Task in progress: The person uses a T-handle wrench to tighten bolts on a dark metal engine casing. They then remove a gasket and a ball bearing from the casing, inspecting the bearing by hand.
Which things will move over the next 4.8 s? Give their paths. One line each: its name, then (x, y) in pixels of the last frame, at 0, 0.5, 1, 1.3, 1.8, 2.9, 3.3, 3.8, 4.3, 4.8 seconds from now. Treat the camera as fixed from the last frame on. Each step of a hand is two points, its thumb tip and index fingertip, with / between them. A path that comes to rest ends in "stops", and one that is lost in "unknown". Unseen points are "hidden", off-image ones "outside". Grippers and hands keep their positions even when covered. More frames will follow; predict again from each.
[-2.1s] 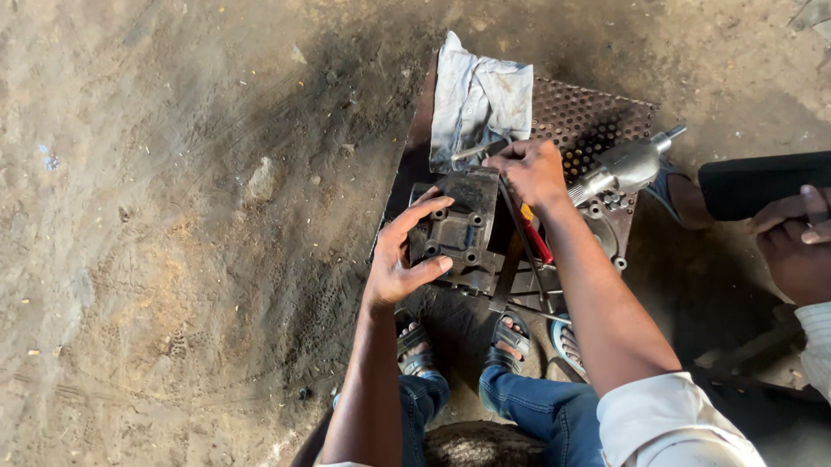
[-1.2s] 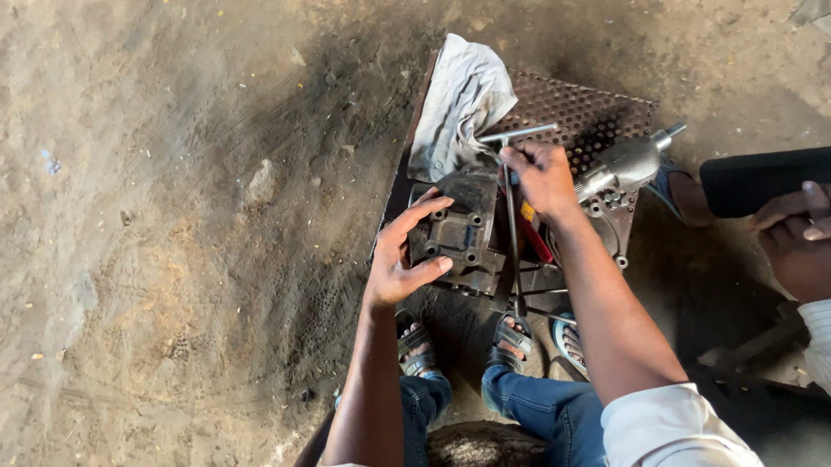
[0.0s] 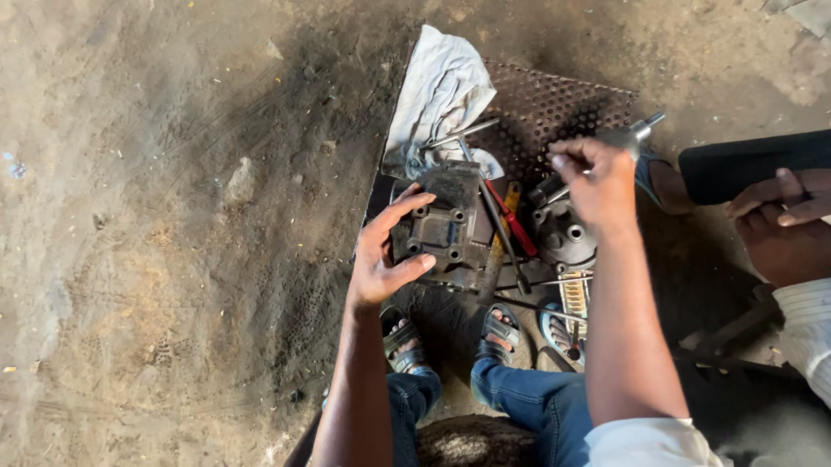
square four-hole metal cover plate: (438, 231) (438, 231) (438, 231) (438, 231) (438, 231) (426, 217) (432, 210) (430, 219) stops
left hand: (429, 264)/(428, 201) (429, 265)/(430, 200) (432, 268)/(430, 197) (439, 270)/(427, 193) (441, 271)/(430, 195) (420, 234)/(409, 199) (420, 219)/(413, 209) (403, 208)/(405, 229) (406, 209)/(398, 244) (410, 214)/(404, 243)
right hand: (555, 161)/(553, 149) (529, 180)/(528, 166) (525, 174)/(528, 163) (525, 175)/(527, 164) (526, 175)/(529, 166) (456, 237)/(455, 206) (461, 221)/(462, 207) (457, 232)/(459, 211) stops

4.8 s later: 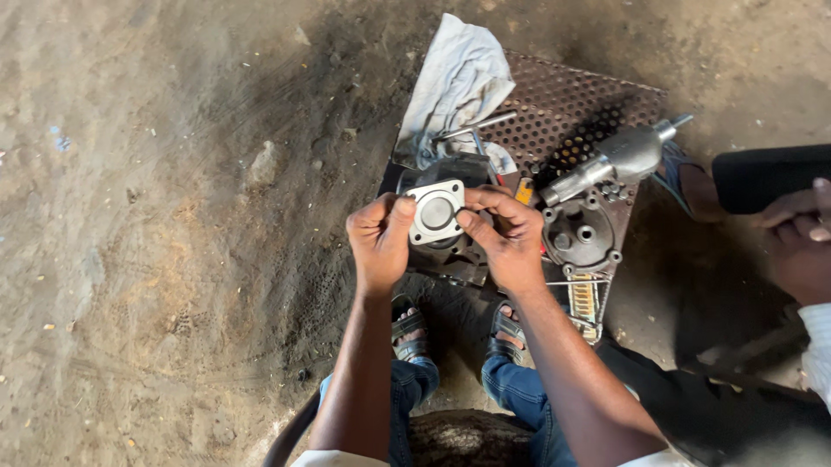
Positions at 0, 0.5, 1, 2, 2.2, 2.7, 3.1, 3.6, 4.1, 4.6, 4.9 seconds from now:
square four-hole metal cover plate: (435, 213) (438, 209) (436, 208) (594, 154) (585, 143) (545, 118) (540, 118) (549, 117) stops
left hand: (412, 201)/(406, 230) (429, 207)/(417, 223) (431, 215)/(419, 212) (407, 209)/(411, 197) (406, 210)/(409, 195) (411, 212)/(410, 196) (427, 222)/(421, 200) (425, 221)/(422, 199) (422, 211)/(398, 168) (429, 203)/(412, 168) (434, 209)/(415, 169)
right hand: (460, 218)/(462, 198) (464, 215)/(465, 198) (463, 216)/(468, 198) (607, 151)/(617, 163) (595, 139)/(611, 150) (554, 108)/(567, 103) (549, 111)/(564, 95) (511, 202)/(516, 186) (495, 188)/(498, 179) (456, 220)/(454, 204) (456, 222)/(457, 204)

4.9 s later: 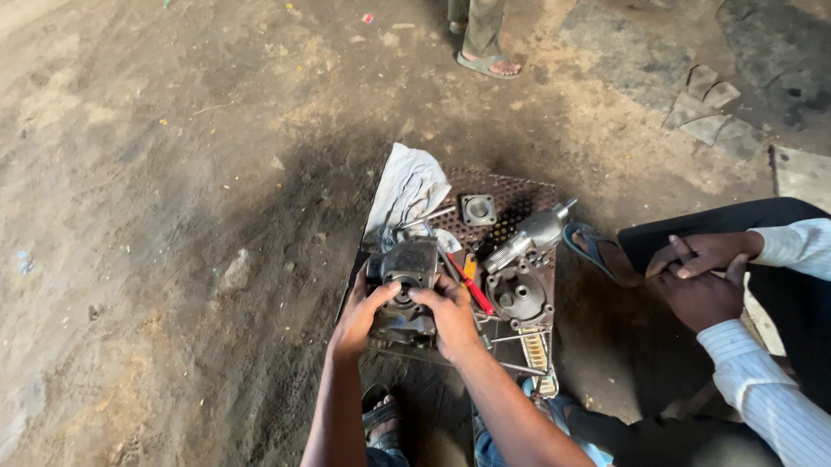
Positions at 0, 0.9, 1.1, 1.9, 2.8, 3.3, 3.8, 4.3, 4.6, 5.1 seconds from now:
dark metal engine casing: (408, 288) (410, 274) (411, 275) (423, 233) (414, 235) (412, 235) (406, 225) stops
steel bearing race ring: (404, 294) (407, 280) (407, 280) (420, 254) (417, 247) (407, 244) (405, 245) (404, 244) (378, 238) (410, 239)
left hand: (396, 281)/(380, 252) (397, 279)/(387, 248) (397, 278)/(387, 249) (419, 249)/(399, 218) (412, 244)/(389, 222) (408, 243)/(376, 211) (412, 251)/(400, 229) (413, 261)/(396, 224) (371, 248)/(374, 219) (400, 253)/(405, 224)
right hand: (415, 291)/(415, 277) (421, 280)/(418, 269) (419, 279)/(417, 267) (438, 240)/(433, 239) (434, 239)/(424, 234) (447, 230)/(429, 237) (421, 267)/(426, 229) (405, 270)/(420, 229) (408, 272)/(423, 233) (424, 274)/(439, 222)

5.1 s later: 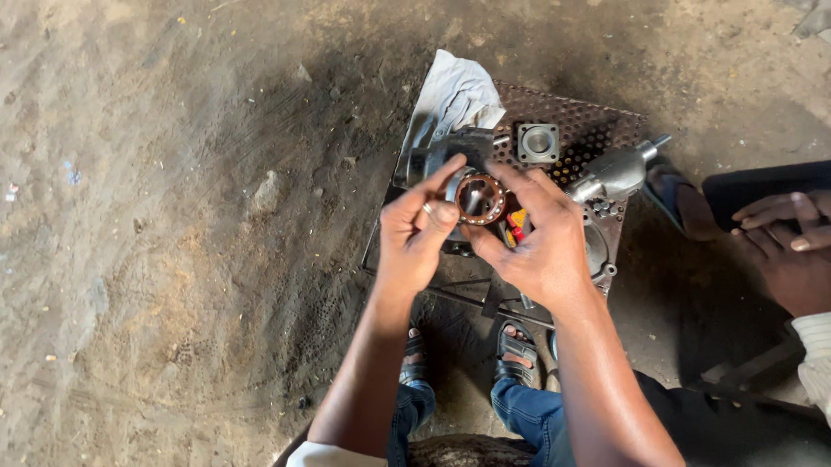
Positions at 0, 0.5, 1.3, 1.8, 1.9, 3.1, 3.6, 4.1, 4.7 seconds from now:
steel bearing race ring: (461, 192) (478, 190) (481, 197) (484, 200) (486, 199) (474, 193) (465, 199) (454, 196) (465, 211)
copper-coloured ball bearing cage: (479, 200) (491, 195) (483, 197) (485, 200) (487, 199) (480, 195) (478, 201) (462, 200) (461, 211)
left hand: (447, 207)/(452, 168) (450, 193)/(483, 183) (473, 211)/(474, 167) (477, 214)/(470, 164) (475, 211)/(469, 163) (462, 200)/(469, 169) (464, 222)/(460, 173) (457, 224)/(444, 169) (465, 250)/(455, 182)
right hand: (474, 232)/(497, 167) (470, 224)/(493, 150) (522, 184)/(510, 170) (510, 196)/(510, 176) (511, 197)/(511, 176) (481, 228)/(491, 171) (473, 234)/(479, 173) (466, 228)/(467, 177) (477, 225)/(477, 178)

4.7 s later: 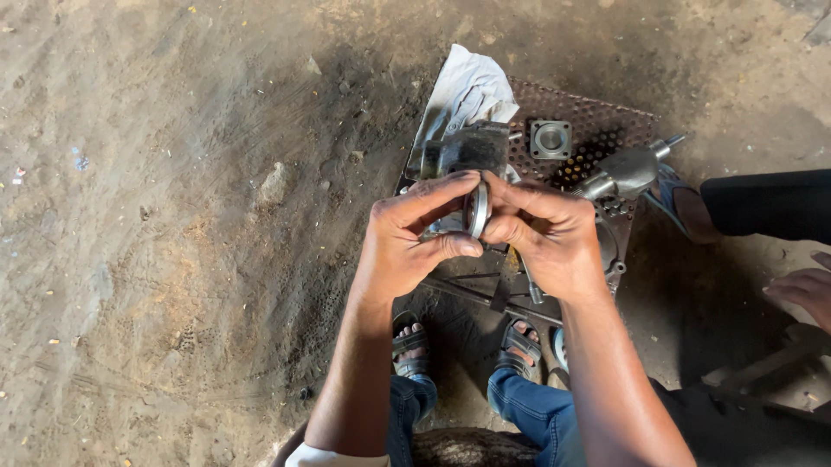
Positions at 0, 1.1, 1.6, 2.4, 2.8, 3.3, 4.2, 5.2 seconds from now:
left hand: (477, 248)/(469, 180) (485, 260)/(473, 187) (461, 235)/(462, 196) (455, 235)/(474, 186) (436, 226)/(486, 183) (439, 230)/(483, 179) (433, 225)/(483, 182) (448, 234)/(477, 179)
right hand: (489, 223)/(490, 176) (497, 224)/(491, 189) (473, 254)/(477, 201) (469, 245)/(497, 187) (481, 248)/(502, 182) (482, 262)/(514, 179) (485, 250)/(502, 174) (478, 251)/(491, 182)

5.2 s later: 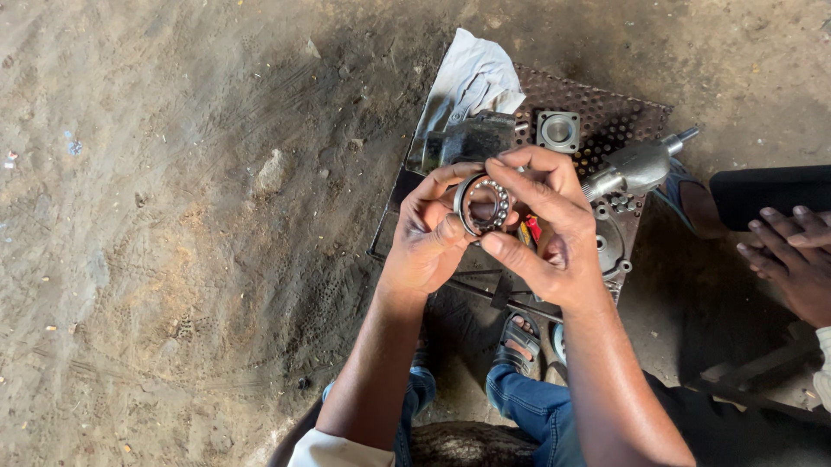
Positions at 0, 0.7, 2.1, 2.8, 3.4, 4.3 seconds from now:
steel bearing race ring: (479, 204) (472, 196) (488, 212) (492, 217) stops
copper-coloured ball bearing cage: (486, 205) (475, 193) (495, 213) (500, 218) stops
left hand: (451, 227)/(480, 169) (426, 200)/(476, 174) (489, 246)/(486, 180) (491, 259)/(492, 198) (493, 261)/(493, 199) (491, 250)/(487, 188)
right hand: (482, 245)/(496, 173) (489, 240)/(496, 173) (500, 238)/(496, 220) (510, 241)/(500, 225) (505, 238)/(498, 230) (507, 239)/(501, 222)

